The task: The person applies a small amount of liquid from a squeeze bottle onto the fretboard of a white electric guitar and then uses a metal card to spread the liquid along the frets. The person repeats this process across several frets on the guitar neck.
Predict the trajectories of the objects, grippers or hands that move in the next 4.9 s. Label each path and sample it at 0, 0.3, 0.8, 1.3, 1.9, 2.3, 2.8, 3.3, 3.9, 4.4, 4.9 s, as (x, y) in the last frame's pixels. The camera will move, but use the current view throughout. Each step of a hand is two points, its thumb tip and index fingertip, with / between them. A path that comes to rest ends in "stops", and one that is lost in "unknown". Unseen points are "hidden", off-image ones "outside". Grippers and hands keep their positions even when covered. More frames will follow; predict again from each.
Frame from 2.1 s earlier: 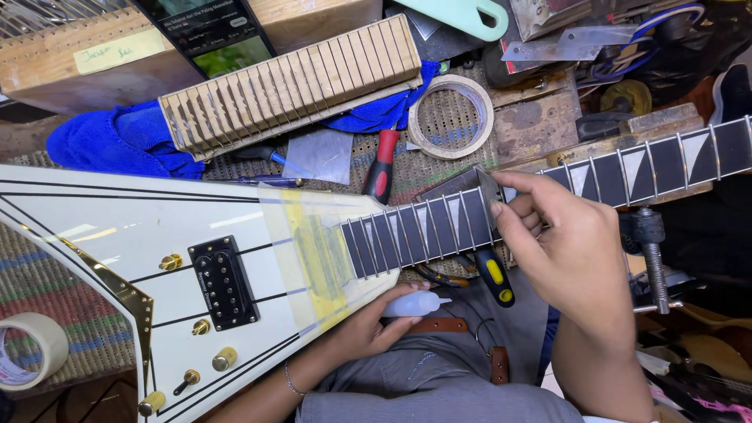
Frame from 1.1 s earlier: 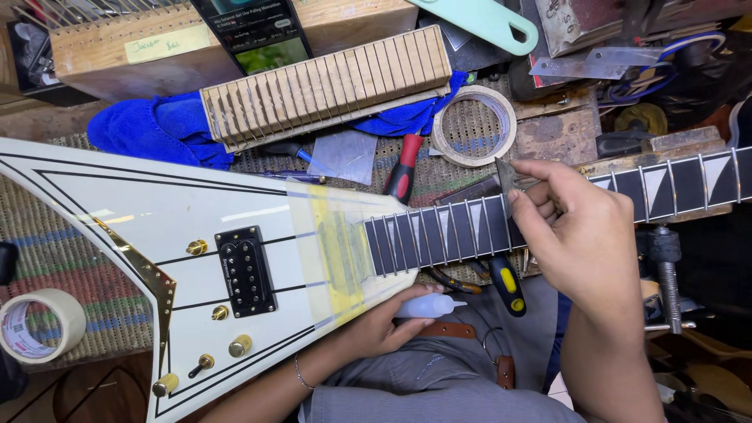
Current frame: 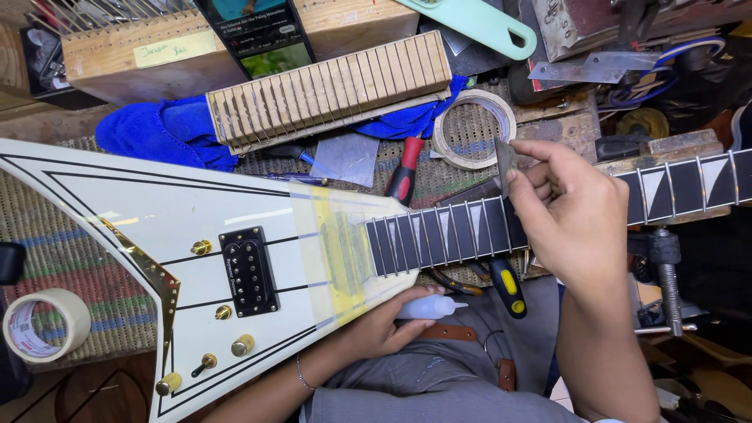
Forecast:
thin gray metal blade: (506, 162) (528, 188) (541, 227) (547, 232) (540, 232) (522, 232) (517, 221) (516, 221) (513, 218) (510, 214) (534, 294)
right hand: (515, 175)/(514, 149) (537, 198)/(542, 167) (550, 236)/(556, 206) (554, 240)/(560, 210) (549, 244)/(554, 211) (536, 242)/(534, 214) (529, 232)/(527, 205) (527, 236)/(524, 210) (525, 228)/(521, 204) (524, 226)/(519, 198) (542, 309)/(543, 272)

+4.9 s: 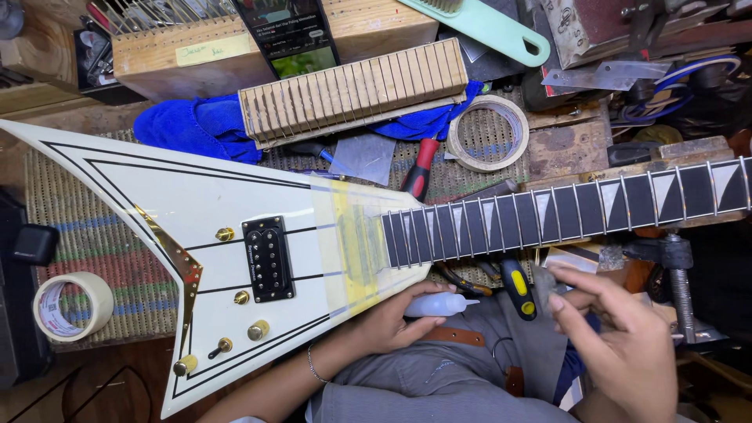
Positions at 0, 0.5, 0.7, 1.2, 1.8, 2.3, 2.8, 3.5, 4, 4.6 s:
thin gray metal blade: (545, 289) (512, 312) (503, 312) (495, 308) (495, 306) (495, 306) (496, 305) stops
right hand: (554, 303)/(555, 268) (525, 324)/(521, 299) (515, 324)/(507, 297) (506, 321)/(500, 295) (505, 318)/(499, 292) (506, 317)/(501, 291) (506, 317)/(501, 292) (508, 313)/(502, 288) stops

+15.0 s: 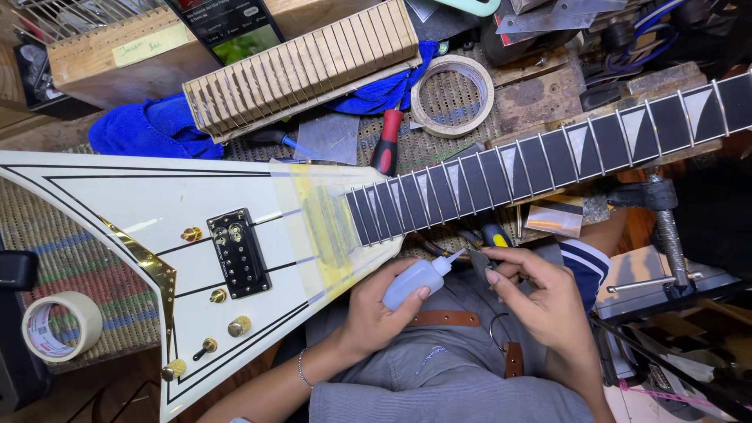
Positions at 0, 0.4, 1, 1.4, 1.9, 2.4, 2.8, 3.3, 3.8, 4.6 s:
thin gray metal blade: (479, 264) (497, 261) (504, 182) (499, 177) (497, 179) (492, 180) (490, 181) (491, 184) (493, 189) (495, 199)
right hand: (491, 277)/(483, 251) (510, 269)/(505, 244) (516, 195)/(514, 162) (508, 186)/(504, 159) (506, 190)/(502, 161) (503, 190)/(499, 162) (501, 191)/(497, 162) (503, 195)/(498, 167) (504, 202)/(501, 173) (506, 212)/(504, 182)

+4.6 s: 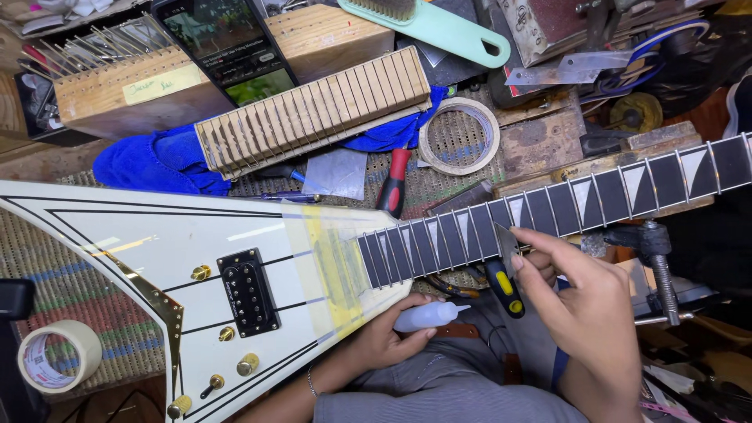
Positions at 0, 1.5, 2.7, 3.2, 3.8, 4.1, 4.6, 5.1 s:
thin gray metal blade: (506, 248) (501, 229) (509, 287) (504, 288) (509, 289) (516, 294) stops
right hand: (518, 263)/(516, 232) (513, 242)/(510, 216) (523, 301)/(515, 273) (519, 303)/(512, 274) (522, 302)/(516, 275) (527, 305)/(524, 275) stops

